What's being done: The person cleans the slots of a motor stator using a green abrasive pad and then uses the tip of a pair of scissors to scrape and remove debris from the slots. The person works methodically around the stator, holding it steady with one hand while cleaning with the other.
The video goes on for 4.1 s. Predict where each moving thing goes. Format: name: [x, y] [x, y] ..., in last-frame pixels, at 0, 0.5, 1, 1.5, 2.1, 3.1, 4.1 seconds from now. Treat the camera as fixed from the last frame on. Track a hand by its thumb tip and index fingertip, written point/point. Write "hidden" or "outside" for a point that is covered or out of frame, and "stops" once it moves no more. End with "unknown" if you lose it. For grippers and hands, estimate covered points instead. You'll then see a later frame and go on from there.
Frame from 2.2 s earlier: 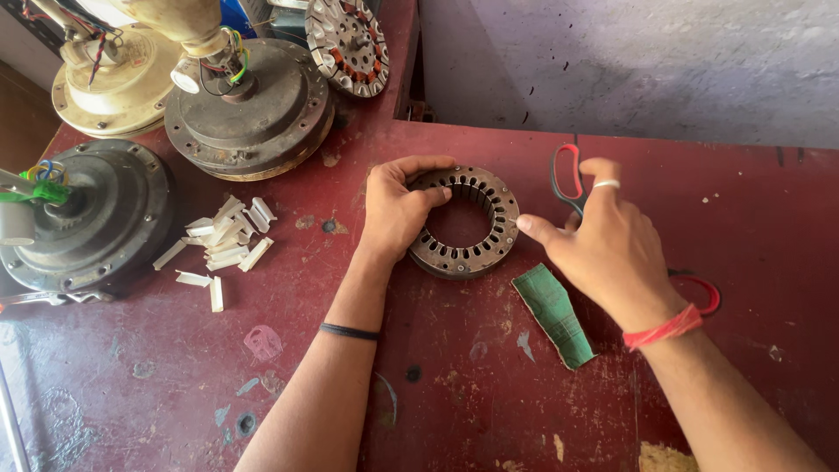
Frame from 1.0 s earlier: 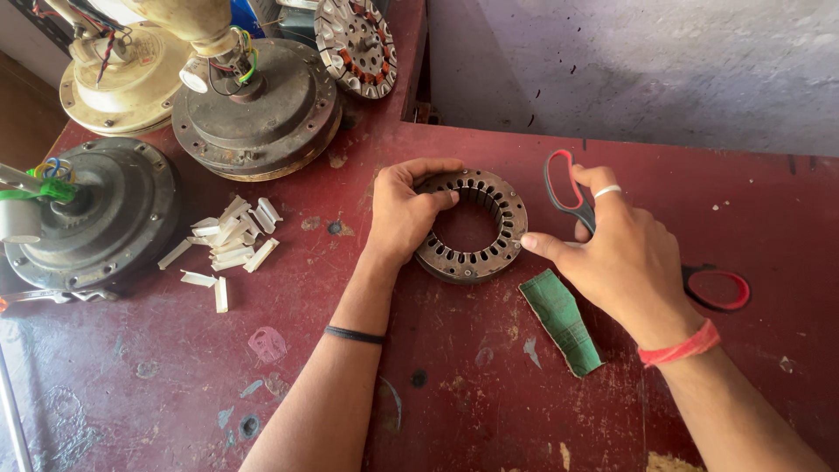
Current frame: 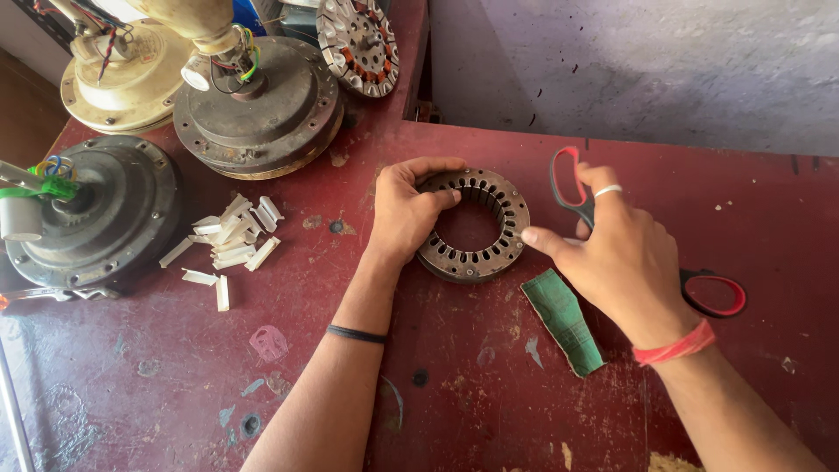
red and black handled scissors: [589, 214] [592, 205] [589, 199] [589, 203] [585, 212] [595, 213] [605, 209]
right hand: [526, 234]/[579, 172] [529, 226]/[587, 169] [528, 223]/[584, 163] [523, 226]/[578, 168] [540, 229]/[577, 165] [549, 238]/[579, 165] [554, 219]/[591, 150]

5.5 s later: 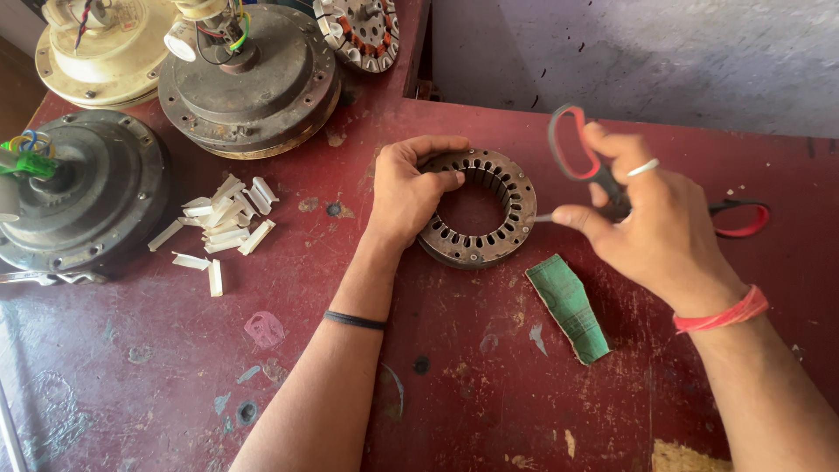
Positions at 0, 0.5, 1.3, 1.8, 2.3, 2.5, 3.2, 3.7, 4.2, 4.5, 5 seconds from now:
red and black handled scissors: [616, 201] [607, 203] [598, 198] [600, 190] [586, 186] [593, 181] [593, 203] [588, 207] [582, 210] [589, 207] [593, 204]
right hand: [554, 214]/[585, 139] [547, 219]/[577, 141] [546, 209]/[585, 137] [546, 206]/[589, 132] [532, 223]/[550, 212] [539, 218]/[552, 206] [551, 203]/[559, 197] [535, 218]/[551, 206] [534, 218]/[558, 208] [528, 216]/[564, 212] [536, 209]/[573, 207]

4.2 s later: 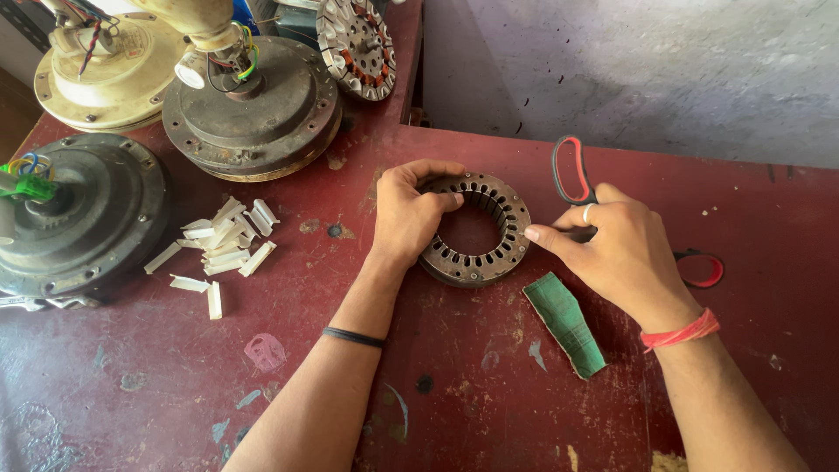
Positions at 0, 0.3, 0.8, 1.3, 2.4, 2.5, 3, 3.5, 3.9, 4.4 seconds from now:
right hand: [535, 240]/[557, 230] [529, 238]/[562, 234] [537, 232]/[572, 229] [536, 231]/[573, 229] [536, 232]/[576, 235] [531, 245]/[574, 242] [533, 244]/[576, 243] [532, 244]/[573, 245] [529, 237]/[571, 239] [530, 234]/[571, 238]

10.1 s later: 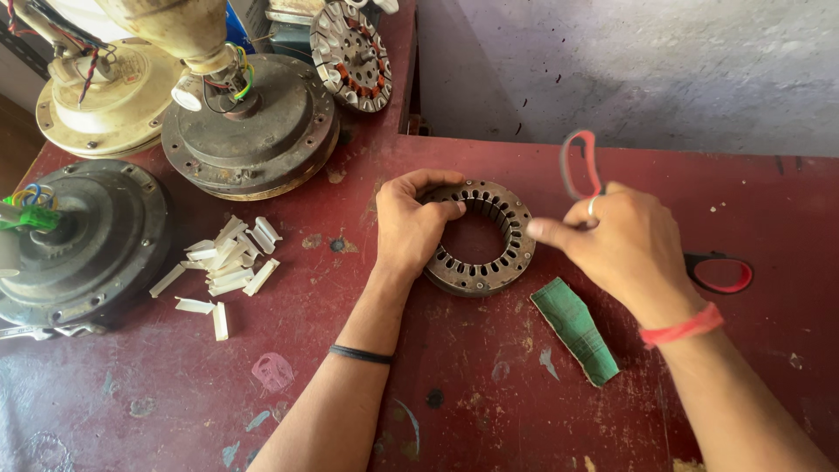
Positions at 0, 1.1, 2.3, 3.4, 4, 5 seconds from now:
red and black handled scissors: [587, 224] [595, 266] [598, 206] [577, 218] [613, 243] [595, 241]
left hand: [457, 207]/[460, 179] [454, 196]/[459, 173] [493, 176]/[495, 188] [521, 178]/[530, 166] [415, 156]/[432, 167] [439, 176]/[442, 170]
right hand: [533, 237]/[573, 233] [592, 176]/[589, 244] [576, 217]/[611, 166] [532, 241]/[553, 174] [548, 219]/[546, 207] [537, 241]/[532, 230]

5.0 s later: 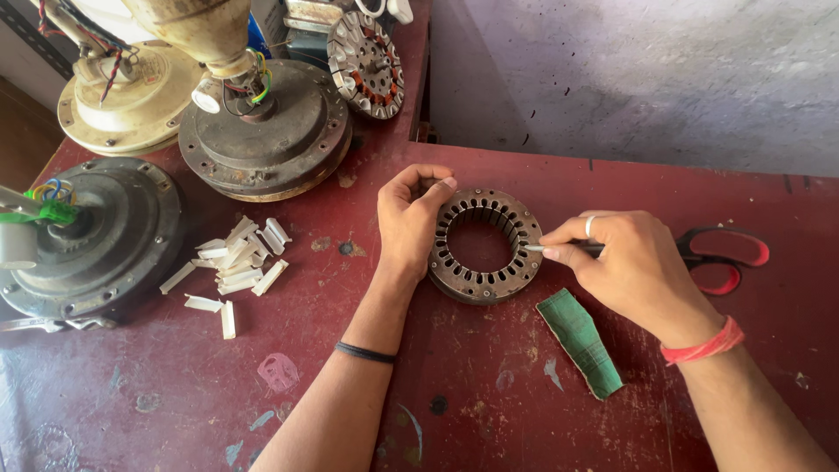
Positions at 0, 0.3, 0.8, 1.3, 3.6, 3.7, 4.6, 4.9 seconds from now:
red and black handled scissors: [603, 249] [598, 248] [605, 257] [629, 266] [675, 274] [670, 270] [650, 260] [657, 275]
left hand: [449, 180]/[452, 175] [448, 180]/[452, 175] [449, 180]/[453, 175] [448, 178]/[451, 174] outside outside [471, 210]/[471, 187] [471, 211]/[471, 188]
right hand: [545, 247]/[540, 236] [549, 250]/[542, 239] [550, 253]/[545, 243] [557, 240]/[550, 241] [570, 245]/[564, 240] [568, 243]/[563, 239] [559, 251]/[546, 244] [553, 257]/[544, 251]

